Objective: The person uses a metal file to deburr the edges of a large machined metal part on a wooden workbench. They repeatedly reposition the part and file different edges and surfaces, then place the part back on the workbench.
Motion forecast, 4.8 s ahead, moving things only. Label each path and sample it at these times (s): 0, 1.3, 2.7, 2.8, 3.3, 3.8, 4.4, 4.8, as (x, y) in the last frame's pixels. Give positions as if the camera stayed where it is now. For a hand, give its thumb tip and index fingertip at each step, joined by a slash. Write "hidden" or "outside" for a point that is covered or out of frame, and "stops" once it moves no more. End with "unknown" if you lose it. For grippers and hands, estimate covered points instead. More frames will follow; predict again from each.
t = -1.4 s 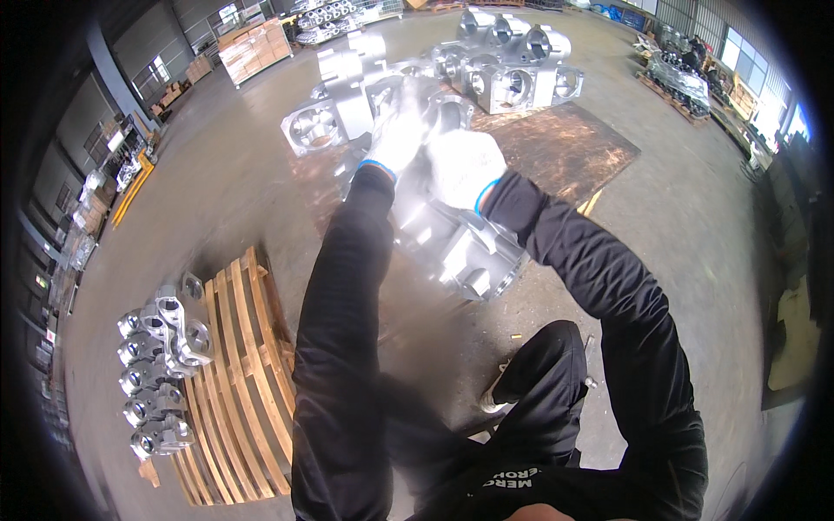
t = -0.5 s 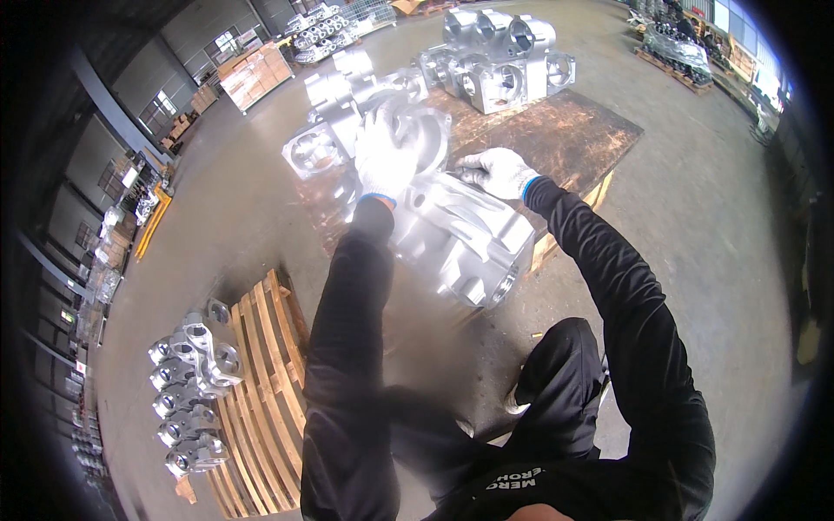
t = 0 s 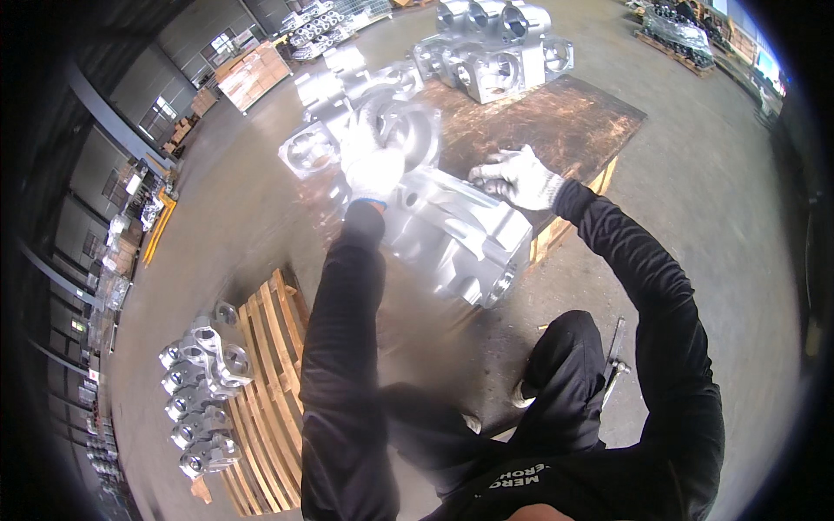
large machined aluminum housing: (430, 208) (409, 243) (423, 272) (424, 273) (435, 273) (434, 268) (430, 273) (427, 282)
blue-handled deburring tool: (485, 181) (490, 294) (474, 325) (468, 322) (458, 319) (463, 320) (465, 345) (470, 373)
left hand: (395, 130)/(377, 100) (453, 255)/(452, 228) (476, 319)/(461, 325) (473, 323)/(463, 328) (467, 333)/(478, 323) (464, 337)/(475, 330) (467, 329)/(467, 327) (471, 326)/(465, 321)
right hand: (487, 185)/(472, 176) (503, 303)/(491, 287) (466, 329)/(465, 313) (461, 327)/(461, 312) (452, 321)/(449, 309) (452, 325)/(456, 314) (463, 347)/(459, 334) (465, 379)/(467, 363)

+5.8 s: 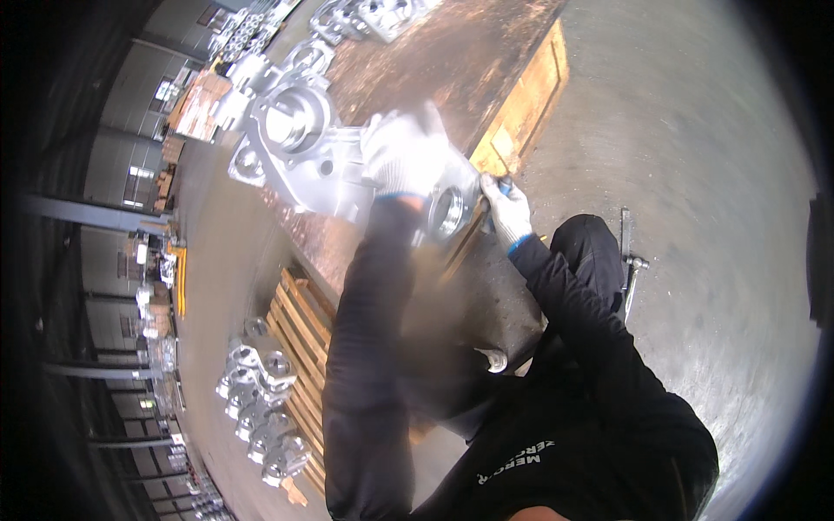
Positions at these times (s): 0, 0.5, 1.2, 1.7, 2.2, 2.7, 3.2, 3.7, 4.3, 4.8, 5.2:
large machined aluminum housing: (354, 169) (359, 161) (359, 161) (359, 160) (359, 162) (364, 156) stops
blue-handled deburring tool: (503, 188) (487, 182) (487, 180) (486, 187) (479, 215) (495, 211) (500, 198) (528, 180) (639, 323) (626, 323) (626, 323)
left hand: (426, 107)/(415, 126) (444, 103)/(422, 114) (452, 104)/(427, 119) (450, 97)/(427, 122) (448, 95)/(425, 120) (450, 93)/(433, 109) (454, 95)/(433, 107) (466, 108)/(434, 78) (438, 175)/(440, 121) (440, 162)/(431, 117) (433, 170)/(439, 116)
right hand: (486, 178)/(482, 189) (480, 182)/(483, 172) (482, 181)/(484, 171) (476, 187)/(483, 184) (478, 223)/(481, 206) (493, 219)/(494, 204) (500, 203)/(496, 190) (518, 185)/(517, 167) (632, 322)/(637, 322) (594, 338)/(596, 320) (590, 365)/(583, 345)

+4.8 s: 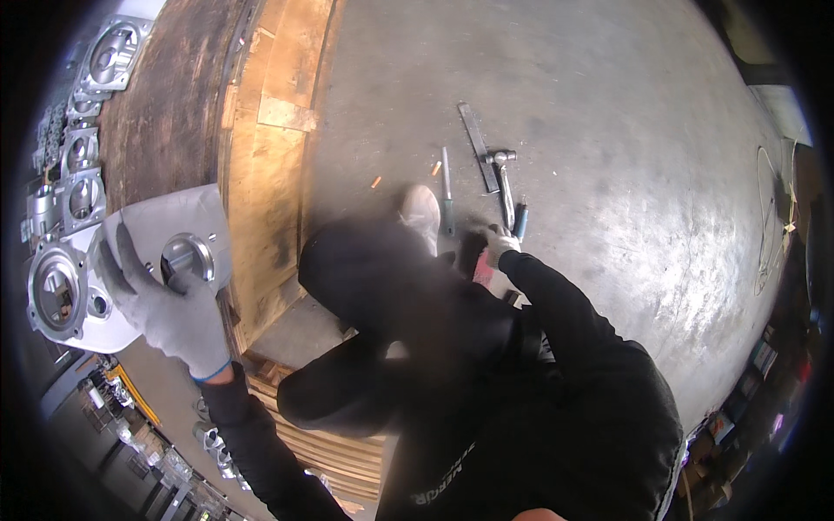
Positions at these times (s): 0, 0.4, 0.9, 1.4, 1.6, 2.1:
maroon abrasive pad: (483, 267) (496, 267) (511, 266) (464, 153) (305, 291) (262, 410)
left hand: (163, 246)/(117, 218) (168, 254)/(119, 214) (160, 260)/(114, 220) (230, 258)/(155, 244) (294, 275)/(256, 234) (259, 334)/(245, 303)
right hand: (490, 250)/(483, 230) (500, 278)/(482, 261) (505, 272)/(513, 259) (472, 139)/(443, 113) (354, 213)/(321, 181) (297, 347)/(261, 303)

